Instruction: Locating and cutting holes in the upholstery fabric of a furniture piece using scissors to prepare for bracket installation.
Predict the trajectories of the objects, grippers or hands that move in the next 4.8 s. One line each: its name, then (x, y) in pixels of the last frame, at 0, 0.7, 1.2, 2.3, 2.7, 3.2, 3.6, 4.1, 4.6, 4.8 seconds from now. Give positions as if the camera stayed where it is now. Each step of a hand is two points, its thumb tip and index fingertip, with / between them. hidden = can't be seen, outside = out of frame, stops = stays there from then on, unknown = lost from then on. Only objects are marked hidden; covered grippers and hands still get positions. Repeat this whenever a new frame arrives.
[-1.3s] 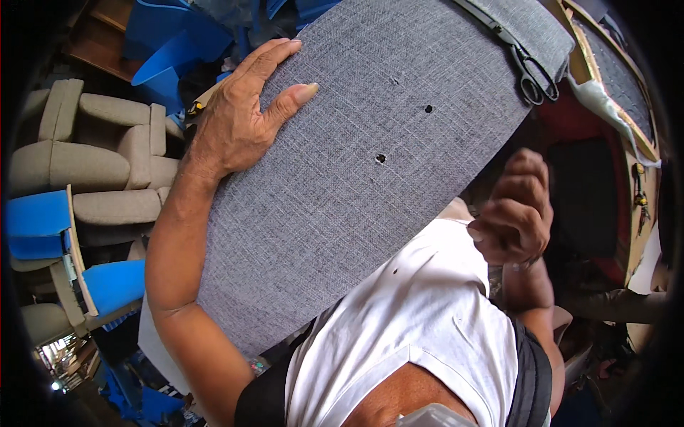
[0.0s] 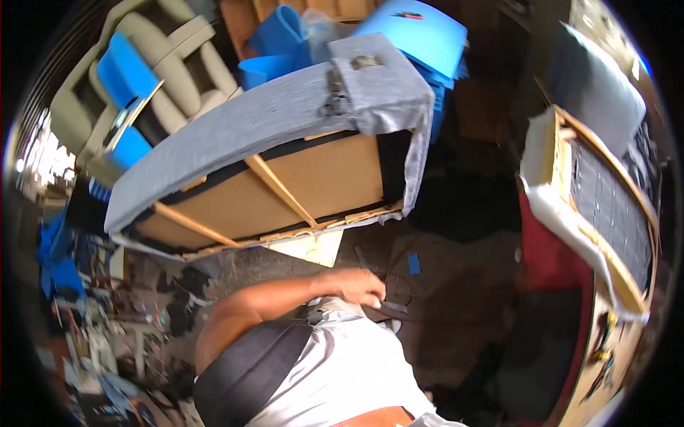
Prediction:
olive metal bracket plate: hidden hidden hidden hidden (108, 135) (108, 135) (108, 135) (106, 135) (89, 151) (98, 163)
left hand: (378, 306)/(380, 299) (268, 334)/(271, 327) (195, 309)/(198, 302) (151, 292)/(154, 294) (109, 215)/(108, 211) (111, 138)/(112, 133) (128, 119)/(131, 115) (123, 124)/(125, 123) (116, 134)/(116, 132) (116, 161)/(113, 159)
right hand: (424, 371)/(426, 375) (381, 348)/(381, 348) (228, 233)/(230, 228) (150, 183)/(152, 171) (147, 190)/(148, 178) (146, 193)/(148, 183) (147, 194)/(150, 185) (146, 193)/(149, 184) (137, 185)/(144, 178) (117, 166)/(130, 162)

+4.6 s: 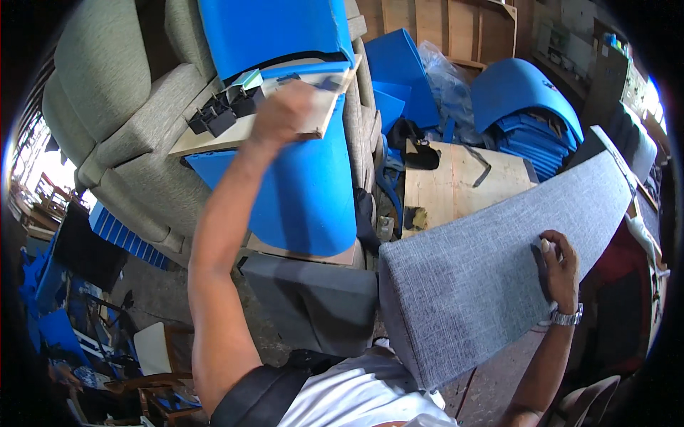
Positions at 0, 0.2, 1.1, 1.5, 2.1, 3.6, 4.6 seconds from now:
olive metal bracket plate: (326, 83) (469, 162) (545, 250) (544, 252) (551, 250) (545, 248) (560, 242)
left hand: (311, 99)/(311, 95) (429, 176)/(433, 167) (289, 86)/(289, 86) (281, 92)/(279, 94) (268, 79)/(278, 70) (262, 64)/(265, 64) (294, 84)/(292, 84)
right hand: (541, 243)/(542, 230) (542, 200)/(516, 194) (564, 247)/(554, 242) (562, 247)/(552, 243) (566, 248)/(558, 241) (561, 246)/(554, 239) (561, 252)/(566, 235)

